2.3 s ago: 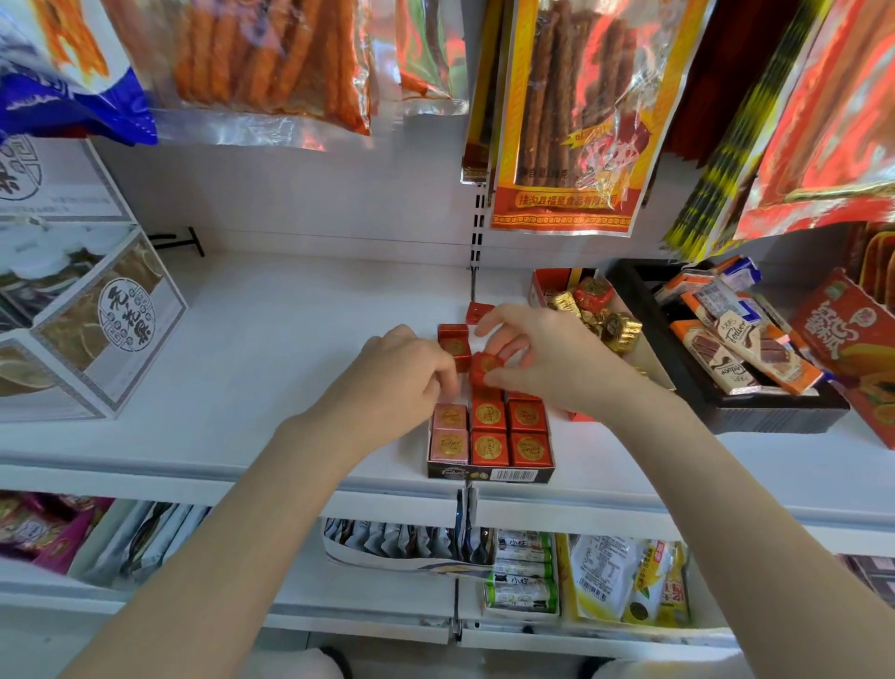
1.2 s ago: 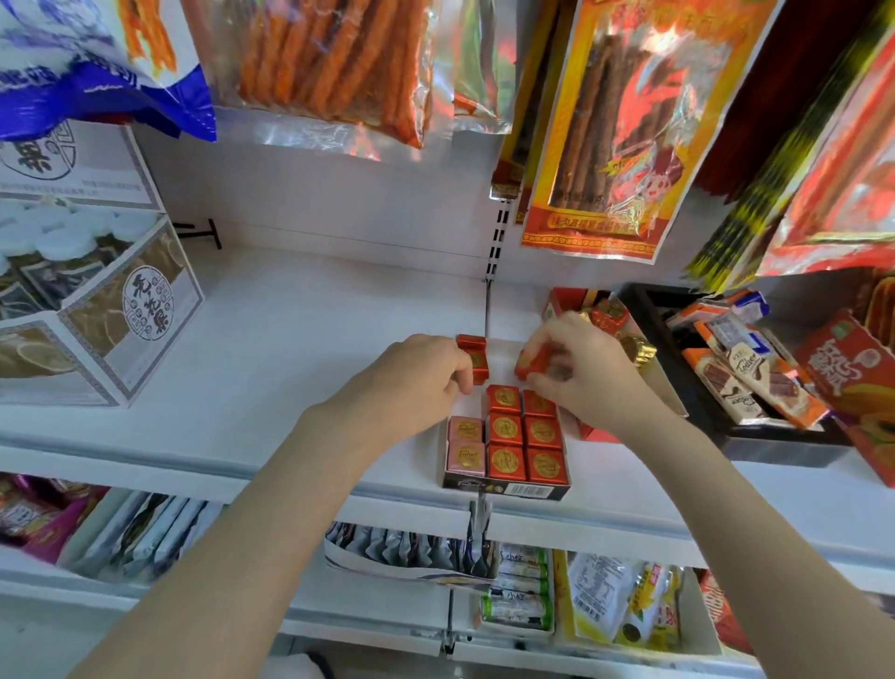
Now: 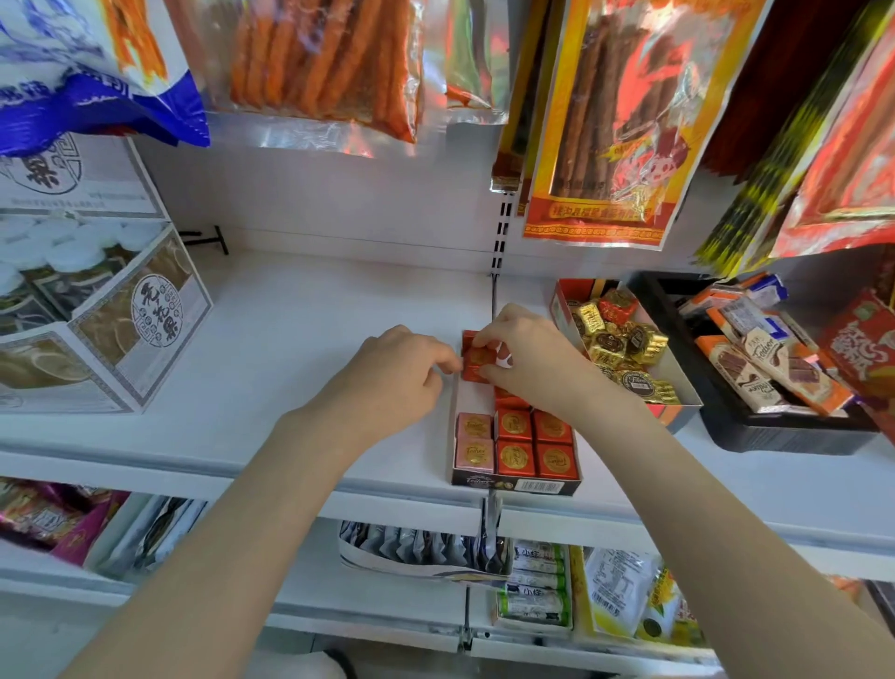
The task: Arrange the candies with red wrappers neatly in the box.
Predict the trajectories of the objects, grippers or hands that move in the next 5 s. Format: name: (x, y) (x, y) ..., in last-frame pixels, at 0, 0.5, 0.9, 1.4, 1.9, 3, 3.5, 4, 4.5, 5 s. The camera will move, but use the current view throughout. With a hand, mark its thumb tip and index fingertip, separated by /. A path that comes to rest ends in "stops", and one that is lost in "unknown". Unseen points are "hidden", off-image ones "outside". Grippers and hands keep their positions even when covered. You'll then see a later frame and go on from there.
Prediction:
small red cube candy: (482, 356) (544, 366) (541, 375) hidden hidden hidden hidden hidden hidden hidden
small red cube candy: (473, 372) (473, 372) (473, 372) (478, 365) (505, 366) stops
small red cube candy: (471, 339) (471, 339) (471, 339) (471, 339) (471, 339) (484, 343) (542, 368) stops
left hand: (428, 361)/(466, 357) (468, 373)/(509, 355) (449, 356)/(485, 346) (428, 373)/(474, 358) (430, 366)/(469, 358) (427, 365)/(468, 358) (434, 362)/(472, 352) (471, 371)/(499, 387) (479, 380)/(523, 375) (474, 380)/(518, 376)
right hand: (480, 358)/(465, 337) (540, 368)/(523, 342) (509, 342)/(494, 334) (469, 367)/(459, 352) (504, 365)/(504, 357) (487, 336)/(480, 318) (526, 344)/(504, 342) (545, 338)/(519, 329) (549, 390)/(517, 386) (556, 393)/(537, 381)

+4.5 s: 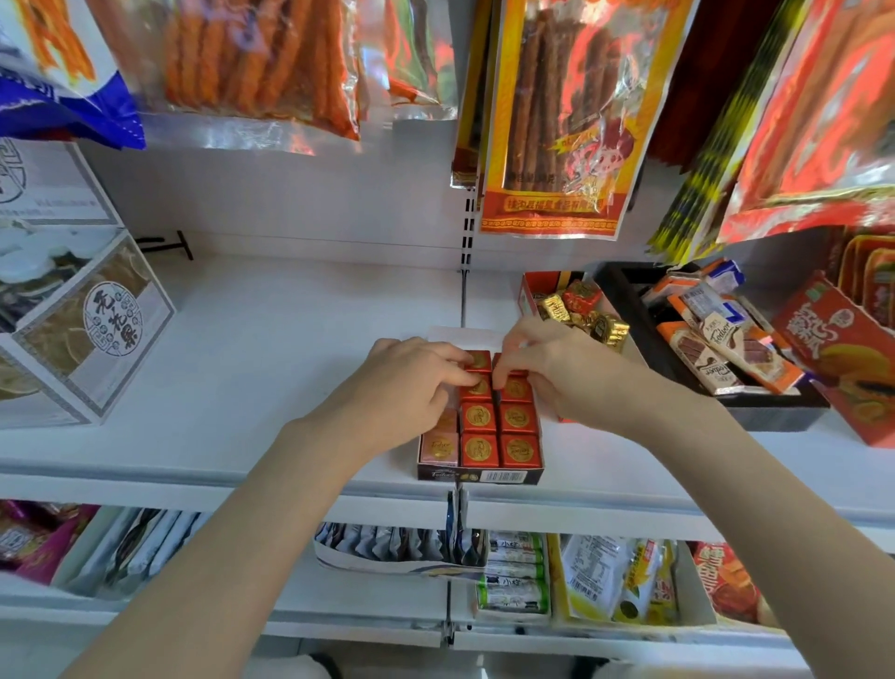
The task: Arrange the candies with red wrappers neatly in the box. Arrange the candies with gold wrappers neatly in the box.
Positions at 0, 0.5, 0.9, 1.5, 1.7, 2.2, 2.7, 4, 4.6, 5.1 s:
black and white candy display tray: (480, 412) (480, 412) (480, 412) (480, 412) (480, 412) (480, 412) (477, 415) (391, 328) stops
red and black Filos candy box: (576, 336) (576, 336) (576, 336) (576, 336) (576, 336) (576, 336) (576, 336) (586, 352) (558, 409) (547, 415)
small red cube candy: (477, 386) (477, 386) (477, 386) (477, 386) (477, 386) (477, 386) (478, 391) (396, 316) stops
small red cube candy: (477, 361) (477, 361) (477, 361) (477, 361) (477, 361) (477, 361) (477, 366) (400, 298) stops
small red cube candy: (509, 363) (509, 363) (509, 363) (508, 364) (509, 362) (511, 366) (510, 368) (427, 301) stops
small red cube candy: (515, 388) (516, 386) (508, 387) (512, 389) (512, 389) (512, 389) (513, 395) (425, 319) stops
gold foil square candy: hidden hidden hidden hidden hidden hidden hidden (604, 372) (558, 439) (550, 449)
gold foil square candy: hidden hidden hidden hidden hidden hidden hidden (577, 337) (547, 390) (544, 390)
gold foil square candy: hidden hidden hidden hidden hidden hidden hidden (561, 311) (542, 352) (520, 360)
red foil square candy: hidden hidden hidden hidden hidden hidden hidden (590, 297) (582, 343) (558, 346)
left hand: (444, 374)/(489, 367) (439, 375)/(484, 368) (443, 373)/(485, 368) (447, 384)/(465, 401) (442, 378)/(464, 393) (439, 369)/(488, 344) (465, 471)/(436, 366) (456, 382)/(458, 318) (508, 457)/(542, 465) (572, 465)/(568, 424)
right hand: (513, 381)/(483, 378) (519, 383)/(498, 372) (501, 372)/(493, 365) (506, 358)/(497, 347) (519, 345)/(494, 340) (519, 363)/(494, 350) (513, 432)/(521, 384) (635, 353)/(631, 327) (590, 444)/(588, 427) (564, 464)/(574, 449)

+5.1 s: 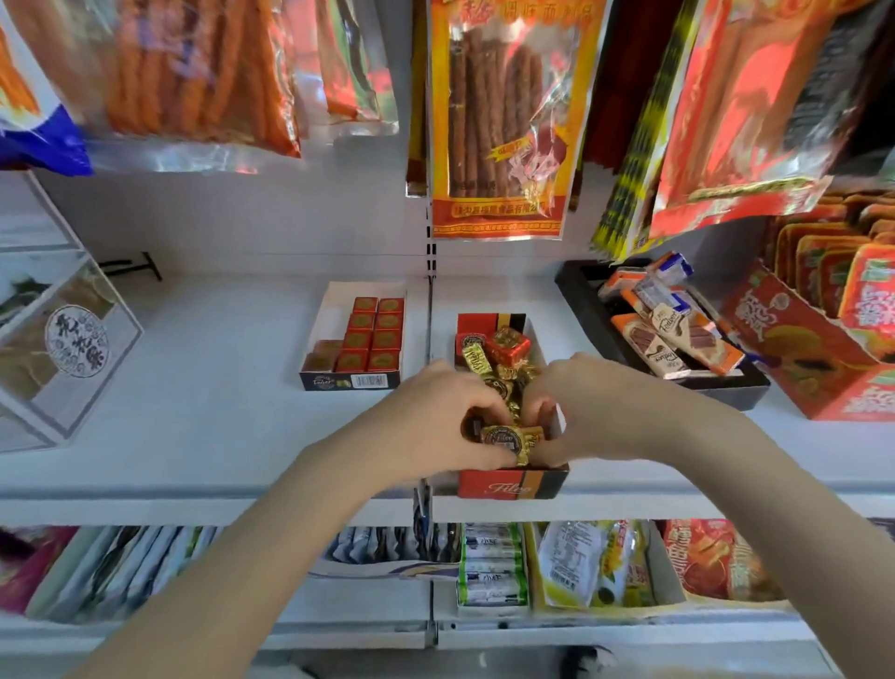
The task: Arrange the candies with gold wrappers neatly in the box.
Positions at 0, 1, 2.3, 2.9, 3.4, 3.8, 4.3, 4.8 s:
gold foil square candy: (506, 442) (471, 416) (525, 427) (531, 447) stops
left hand: (525, 455)/(523, 417) (494, 423)/(490, 380) (483, 428)/(491, 429) (476, 422)/(492, 426) (471, 431)/(473, 441) (485, 439)/(489, 434) (462, 412)/(473, 408) (472, 407)/(486, 386)
right hand: (520, 455)/(528, 441) (501, 463)/(507, 429) (529, 442)/(526, 423) (517, 416)/(511, 415) (502, 415)/(475, 423) (488, 449)/(491, 448) (475, 458)/(482, 450) (515, 395)/(500, 402)

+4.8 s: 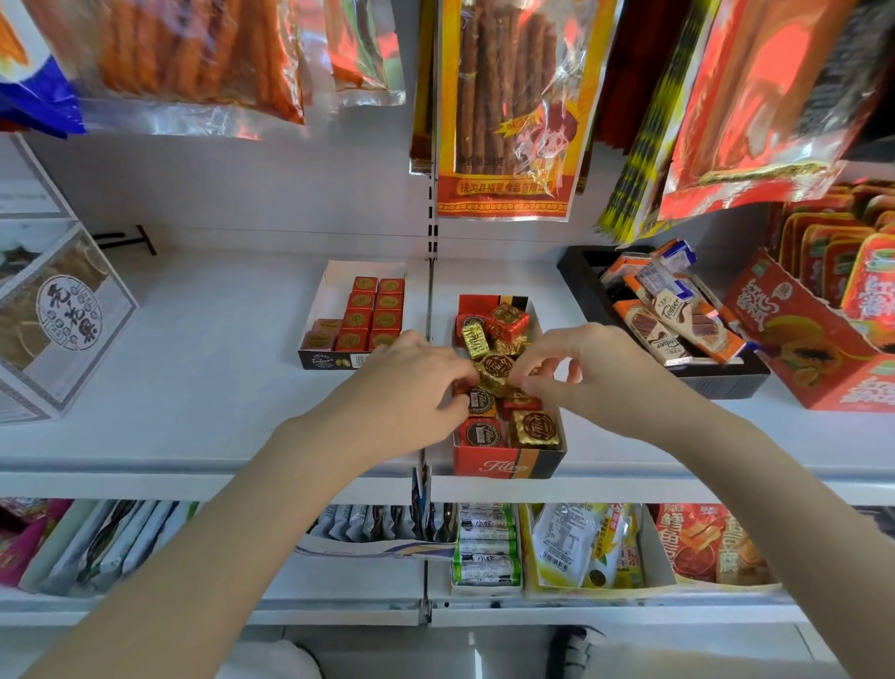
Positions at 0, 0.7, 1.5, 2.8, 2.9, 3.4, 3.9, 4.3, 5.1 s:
red foil square candy: (509, 321) (509, 321) (487, 374) (476, 429) stops
red foil square candy: (522, 400) (522, 400) (522, 400) (522, 400) (522, 400) (523, 377) (497, 371) (474, 391) (474, 391)
left hand: (473, 388)/(487, 368) (490, 408)/(493, 376) (447, 382)/(468, 360) (478, 391)/(485, 378) (477, 395)/(485, 380) (476, 394)/(482, 383) (455, 364)/(471, 343) (458, 376)/(471, 345) (482, 391)/(473, 375)
right hand: (516, 376)/(501, 383) (525, 370)/(515, 337) (478, 404)/(456, 372) (530, 366)/(502, 377) (520, 366)/(499, 370) (513, 389)/(510, 368) (496, 380)/(473, 341) (465, 404)/(451, 370) (534, 395)/(507, 371)

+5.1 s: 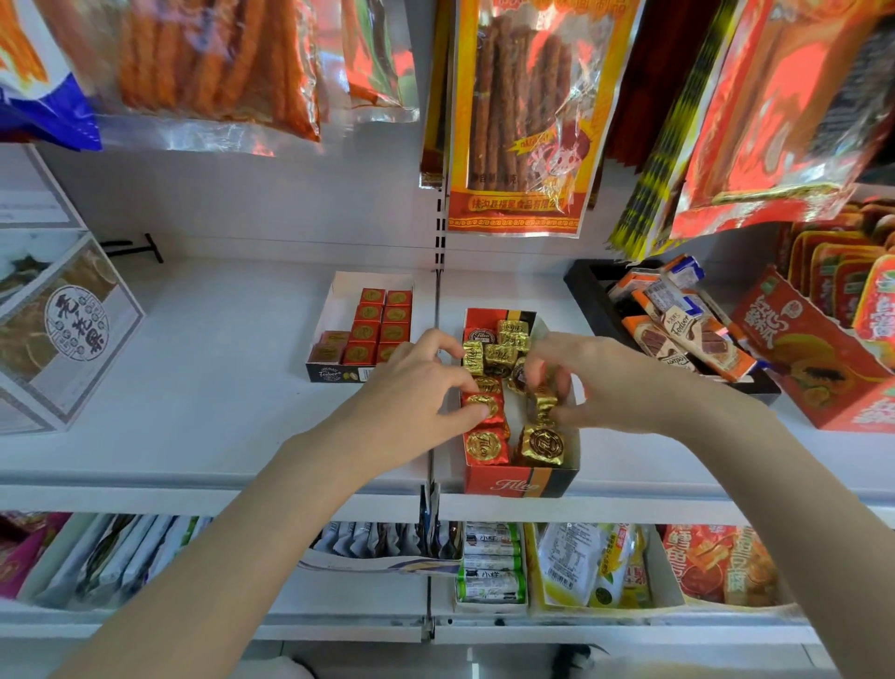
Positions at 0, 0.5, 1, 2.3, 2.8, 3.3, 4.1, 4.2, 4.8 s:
gold foil square candy: (522, 374) (522, 374) (529, 379) (541, 404) (539, 410) stops
gold foil square candy: (499, 357) (499, 357) (499, 357) (499, 357) (499, 357) (499, 357) (529, 379) (530, 381) (529, 387)
right hand: (545, 412)/(518, 388) (530, 407)/(523, 403) (514, 396)/(516, 359) (526, 411)/(501, 380) (545, 384)/(496, 383) (549, 335)/(515, 334) (515, 373)/(509, 384) (525, 376)/(509, 388) (544, 393)/(492, 415)

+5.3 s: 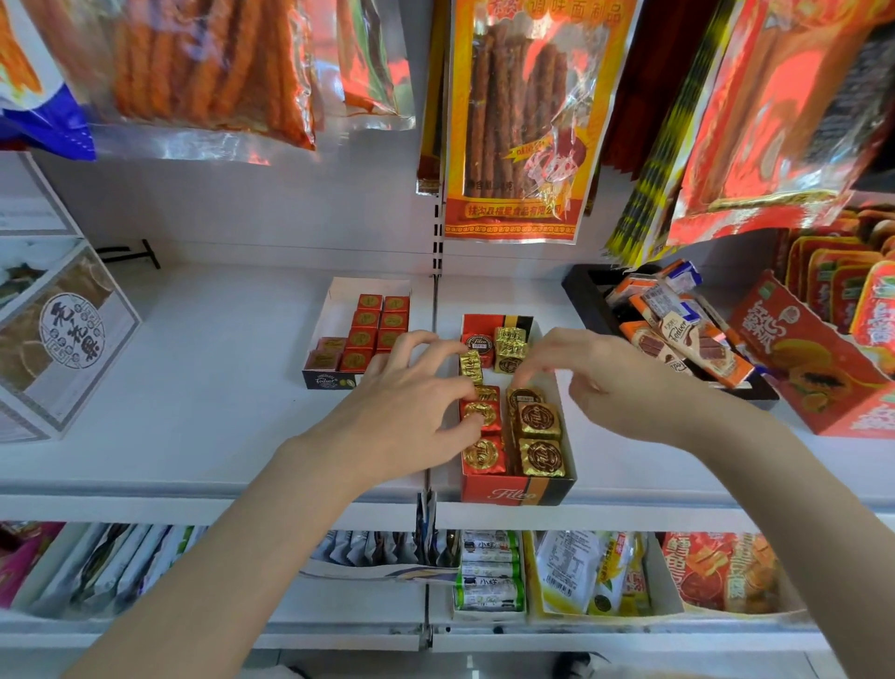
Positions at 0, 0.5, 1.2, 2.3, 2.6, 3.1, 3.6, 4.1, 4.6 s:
gold foil square candy: (510, 342) (510, 342) (512, 358) (533, 388) stops
gold foil square candy: hidden hidden (504, 337) (507, 342) (510, 359) (516, 369) (517, 370) (519, 371) hidden
gold foil square candy: (470, 365) (470, 365) (470, 365) (470, 365) (470, 365) (470, 365) (469, 362) (525, 342) (524, 358)
left hand: (483, 415)/(476, 398) (487, 417)/(479, 399) (494, 410)/(487, 396) (478, 397)/(479, 361) stops
right hand: (562, 377)/(505, 386) (535, 405)/(515, 398) (507, 359)/(498, 335) (518, 335)/(503, 337) (524, 346)/(502, 341) (539, 346)/(498, 355) (470, 370)/(457, 349) (524, 359)/(521, 334) (531, 339)/(517, 347)

